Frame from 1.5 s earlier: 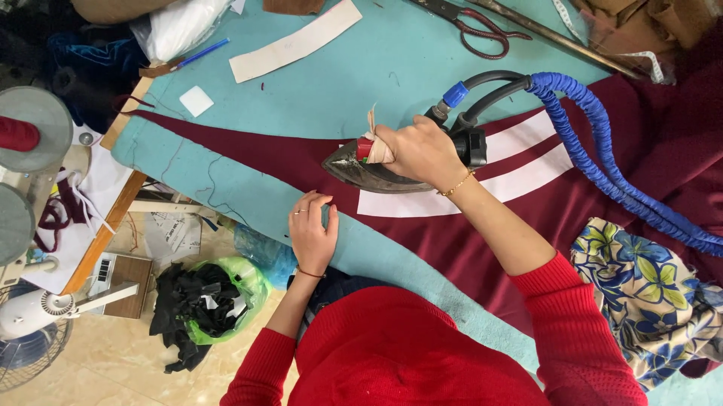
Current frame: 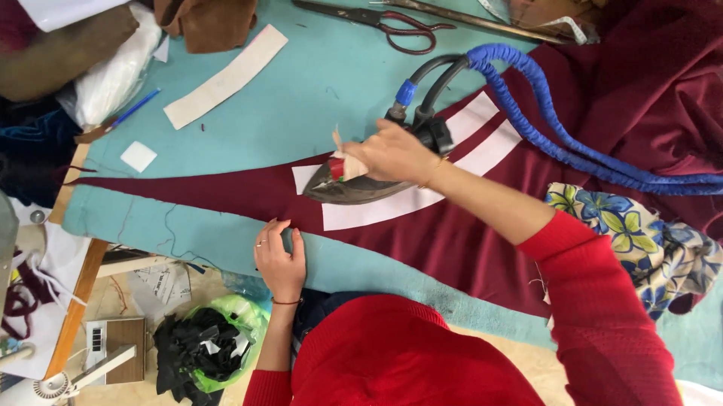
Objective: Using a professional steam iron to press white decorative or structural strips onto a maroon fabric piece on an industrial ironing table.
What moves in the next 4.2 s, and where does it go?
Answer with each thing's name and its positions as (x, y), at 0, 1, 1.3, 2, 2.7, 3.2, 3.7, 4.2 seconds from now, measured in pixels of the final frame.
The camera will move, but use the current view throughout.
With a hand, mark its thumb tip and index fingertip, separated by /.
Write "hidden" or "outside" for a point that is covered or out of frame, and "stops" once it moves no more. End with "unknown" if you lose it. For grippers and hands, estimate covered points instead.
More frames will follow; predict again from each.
steam iron with red handle: (378, 167) (465, 122) (463, 123) (487, 170) (491, 149) (495, 111) (501, 120) (462, 176)
left hand: (294, 229)/(290, 224) (296, 229)/(292, 222) (296, 229)/(291, 222) (298, 227)/(294, 221) (297, 218)/(282, 205) (256, 211)/(247, 193) (255, 216)/(253, 194) (253, 215)/(257, 192)
right hand: (364, 166)/(352, 154) (466, 126)/(461, 103) (455, 119)/(456, 114) (484, 179)/(485, 177) (480, 143)/(487, 151) (497, 88)/(492, 99) (496, 102)/(496, 109) (449, 171)/(448, 174)

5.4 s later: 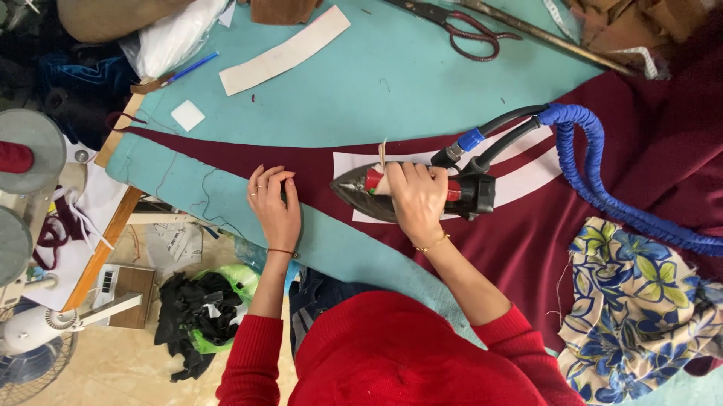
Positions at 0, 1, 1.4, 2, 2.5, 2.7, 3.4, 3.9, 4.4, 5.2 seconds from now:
steam iron with red handle: (411, 192) (386, 174) (388, 164) (384, 169) (388, 170) (402, 178) (485, 167) (479, 172) (510, 191) (552, 141)
left hand: (288, 179)/(293, 179) (291, 184)/(293, 180) (282, 185)/(294, 186) (293, 185)/(296, 181) (303, 182)/(299, 178) (301, 181)/(296, 178) (374, 207)/(368, 177) (372, 204)/(363, 175) (372, 203)/(352, 168) (362, 193)/(338, 158)
right hand: (401, 167)/(396, 180) (374, 140)/(365, 140) (384, 127)/(380, 144) (373, 139)/(368, 135) (372, 154)/(375, 137) (390, 167)/(388, 151) (478, 150)/(483, 158) (468, 167)/(465, 157) (499, 184)/(494, 185) (541, 122)/(553, 130)

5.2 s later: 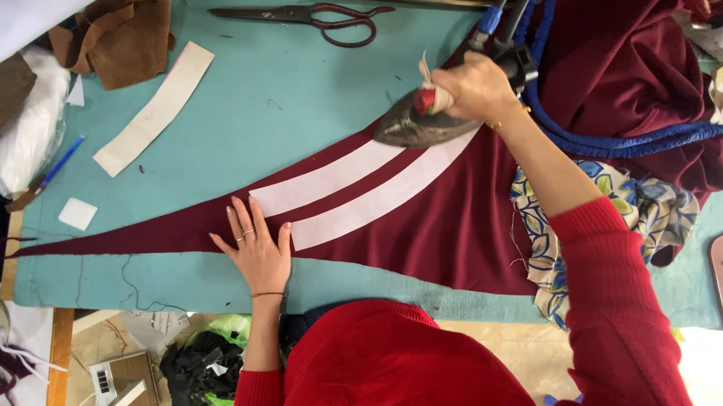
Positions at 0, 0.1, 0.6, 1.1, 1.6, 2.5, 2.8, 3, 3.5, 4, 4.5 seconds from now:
steam iron with red handle: (452, 104) (449, 122) (432, 174) (359, 203) (307, 195) (396, 154) (411, 129) (428, 110) (419, 133) (401, 166) (420, 158)
left hand: (289, 223)/(251, 198) (283, 221)/(245, 198) (248, 219)/(209, 199) (235, 217)/(205, 198) (228, 220)/(201, 198) (428, 157)/(410, 129) (446, 127)/(428, 107) (468, 102)/(446, 87) (453, 130)/(444, 103) (435, 169)/(415, 153) (396, 179)/(381, 151)
right hand: (435, 89)/(449, 93) (438, 116)/(440, 113) (419, 169)/(426, 172) (347, 195)/(344, 199) (287, 178)/(282, 182) (545, 135)/(539, 124) (520, 210)/(520, 204) (495, 205)/(499, 190) (497, 134)/(501, 113) (509, 109)/(507, 94) (398, 187)/(398, 148)

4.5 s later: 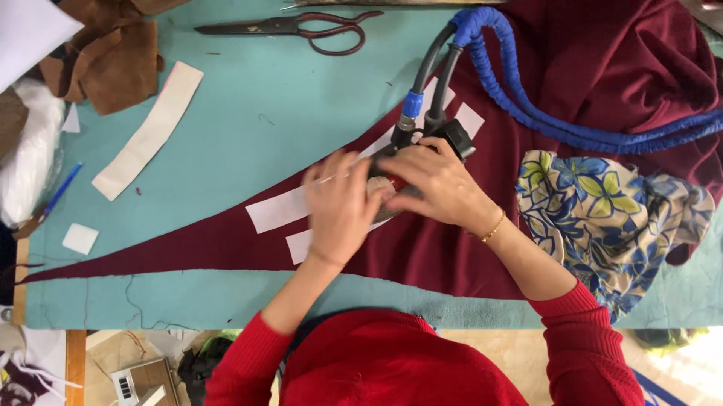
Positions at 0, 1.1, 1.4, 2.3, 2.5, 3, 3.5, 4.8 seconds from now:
steam iron with red handle: (404, 171) (453, 134) (443, 92) (431, 162) (430, 160) (429, 161) (415, 173) (323, 233)
maroon fabric with white strips: (488, 175) (456, 176) (397, 223) stops
left hand: (384, 192)/(366, 164) (173, 250)/(169, 251) (283, 242)/(262, 214) (228, 249)/(200, 231) (219, 253)/(198, 233) (217, 255)/(207, 240) (238, 251)/(227, 236) (225, 245)/(201, 233)
right hand: (383, 202)/(382, 162) (428, 142)/(436, 132) (408, 85)/(431, 86) (406, 178)/(419, 162) (406, 165)/(418, 160) (408, 156)/(419, 153) (390, 168)/(400, 169) (297, 230)/(296, 233)

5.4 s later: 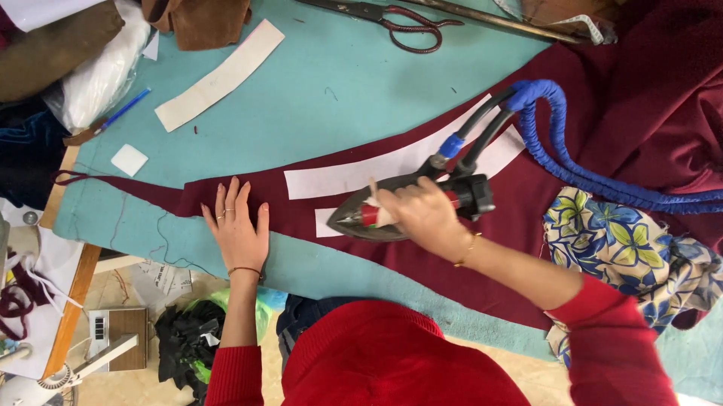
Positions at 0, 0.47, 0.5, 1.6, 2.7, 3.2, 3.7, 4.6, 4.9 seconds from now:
steam iron with red handle: (407, 208) (485, 166) (486, 164) (401, 204) (471, 184) (507, 115) (506, 112) (492, 168) (494, 167)
right hand: (386, 209)/(390, 206) (475, 158)/(485, 166) (474, 156)/(486, 164) (385, 200)/(386, 204) (452, 180)/(455, 185) (500, 89)/(510, 102) (497, 82)/(511, 98) (476, 157)/(490, 163) (474, 158)/(493, 165)

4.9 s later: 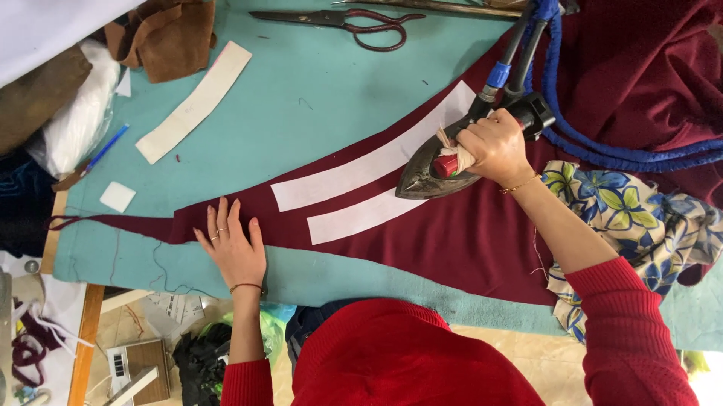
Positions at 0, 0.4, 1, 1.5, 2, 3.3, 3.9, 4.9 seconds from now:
steam iron with red handle: (470, 151) (463, 152) (461, 158) (460, 160) (459, 159) (457, 156) (461, 158) (483, 93)
curved cream paper pattern strip: (199, 106) (199, 106) (246, 118) (320, 153) (321, 155) (327, 153) (322, 153) (301, 116)
left hand: (253, 218)/(237, 202) (220, 148)/(202, 134) (246, 117)/(240, 113) (320, 150)/(319, 140) (323, 152)/(322, 144) (344, 163)/(338, 122) (326, 165)/(322, 132) (342, 229)/(329, 194)
right hand: (450, 145)/(470, 149) (444, 147)/(468, 148) (445, 147)/(464, 157) (447, 150)/(461, 156) (444, 154)/(460, 155) (447, 147)/(457, 154) (443, 154)/(462, 152) (473, 68)/(485, 81)

